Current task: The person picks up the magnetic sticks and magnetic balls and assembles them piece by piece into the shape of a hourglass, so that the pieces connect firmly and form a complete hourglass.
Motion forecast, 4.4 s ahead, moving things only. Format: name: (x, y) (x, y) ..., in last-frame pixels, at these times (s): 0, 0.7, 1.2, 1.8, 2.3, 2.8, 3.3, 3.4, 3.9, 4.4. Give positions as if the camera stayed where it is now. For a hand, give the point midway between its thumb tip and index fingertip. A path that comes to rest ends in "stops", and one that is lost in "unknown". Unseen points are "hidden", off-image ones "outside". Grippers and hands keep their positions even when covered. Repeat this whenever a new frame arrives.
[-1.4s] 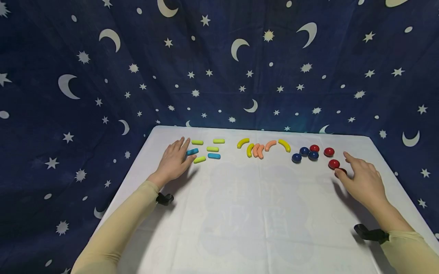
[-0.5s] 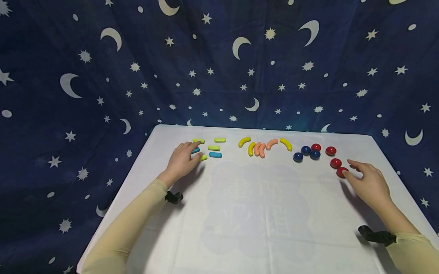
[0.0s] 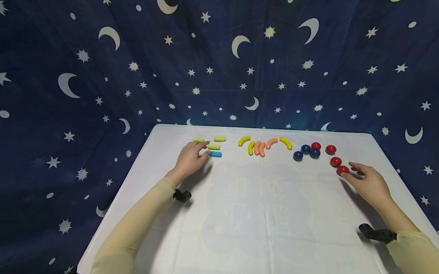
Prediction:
yellow curved magnetic stick: (244, 140) (244, 140) (244, 140) (244, 140) (245, 139) (245, 140) (244, 140) (244, 141) (242, 141) (243, 149)
left hand: (210, 147) (224, 144) (232, 143) (242, 140) (244, 140) (244, 140) (243, 142) (243, 142) (242, 142) (243, 150)

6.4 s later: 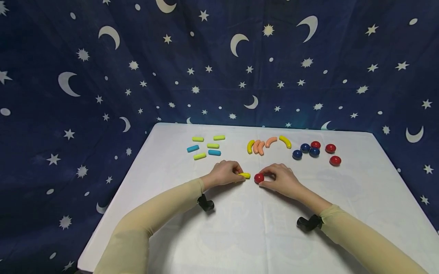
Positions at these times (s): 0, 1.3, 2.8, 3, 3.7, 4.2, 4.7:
yellow curved magnetic stick: (243, 176) (240, 179) (237, 185) stops
red magnetic ball: (259, 178) (253, 176) (247, 173) stops
right hand: (261, 180) (255, 178) (251, 174) (252, 172) (287, 137) (289, 139) (290, 142)

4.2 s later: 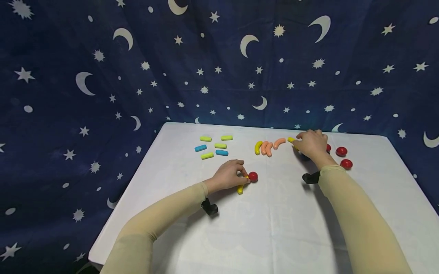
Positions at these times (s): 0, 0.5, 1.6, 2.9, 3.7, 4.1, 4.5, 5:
yellow curved magnetic stick: (241, 186) (241, 186) hidden (240, 187) (238, 198) (237, 198) (245, 204) (241, 204)
red magnetic ball: (253, 177) (253, 176) hidden (252, 178) (243, 185) (242, 185) (242, 188) (240, 188)
yellow curved magnetic stick: (294, 142) (294, 141) (277, 156) (265, 180) (254, 178) (254, 178) (250, 178) (249, 178)
right hand: (298, 141) (299, 144) (281, 157) (268, 181) (256, 179) (259, 181) (255, 178) (270, 173)

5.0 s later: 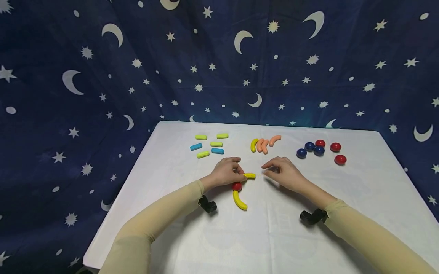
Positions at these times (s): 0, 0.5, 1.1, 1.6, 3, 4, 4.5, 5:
yellow curved magnetic stick: (238, 202) (238, 202) (238, 201) (238, 202) (237, 202) (237, 202) (241, 206) (246, 209)
red magnetic ball: (340, 160) (340, 160) (340, 160) (340, 160) (285, 173) (260, 179) (258, 177) (252, 176)
right hand: (266, 171) (327, 152) (353, 157) (350, 159) (288, 173) (262, 181) (259, 179) (254, 177)

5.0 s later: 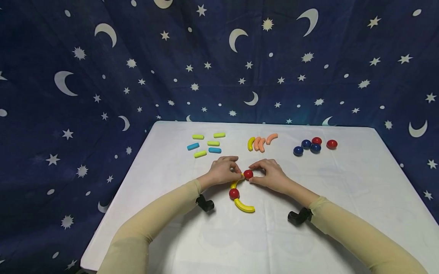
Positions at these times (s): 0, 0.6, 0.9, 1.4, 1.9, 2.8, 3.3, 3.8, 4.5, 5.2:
yellow curved magnetic stick: (244, 208) (253, 206) (252, 205) (253, 206) (253, 206) (253, 205) (253, 206) (253, 206) (253, 206) (256, 211)
red magnetic ball: (234, 194) (240, 196) (240, 195) (240, 195) (240, 195) (240, 195) (240, 195) (239, 195) (240, 196) (240, 207)
yellow curved magnetic stick: (237, 182) (237, 183) (237, 183) (236, 184) (237, 184) (236, 184) (237, 184) (237, 184) (236, 185) (231, 196)
red magnetic ball: (248, 174) (247, 172) (246, 173) (246, 173) (246, 172) (246, 172) (246, 173) (245, 172) (245, 172) (236, 182)
pink curved magnetic stick: (271, 137) (271, 137) (271, 137) (271, 137) (272, 140) (273, 146) (270, 148) (261, 170) (258, 171) (248, 173)
right hand: (251, 175) (250, 173) (263, 154) (275, 136) (276, 141) (278, 148) (275, 149) (266, 173) (262, 173) (249, 175)

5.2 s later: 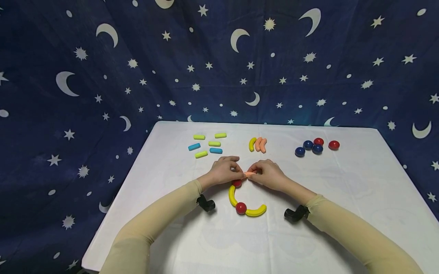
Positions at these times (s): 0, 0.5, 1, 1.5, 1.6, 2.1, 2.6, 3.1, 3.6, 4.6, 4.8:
yellow curved magnetic stick: (257, 212) (258, 212) (261, 211) (260, 210) (261, 208) (265, 195) stops
red magnetic ball: (241, 208) (242, 208) (245, 210) (245, 209) (246, 209) (254, 201) stops
dark blue magnetic ball: (300, 151) (300, 151) (300, 151) (300, 151) (300, 151) (300, 151) (300, 151) (300, 152) (279, 161) (256, 177) (255, 176)
right hand: (250, 176) (252, 176) (259, 181) (265, 209) (265, 206) (267, 188) (305, 152) (304, 152) (282, 161) (258, 178) (257, 177)

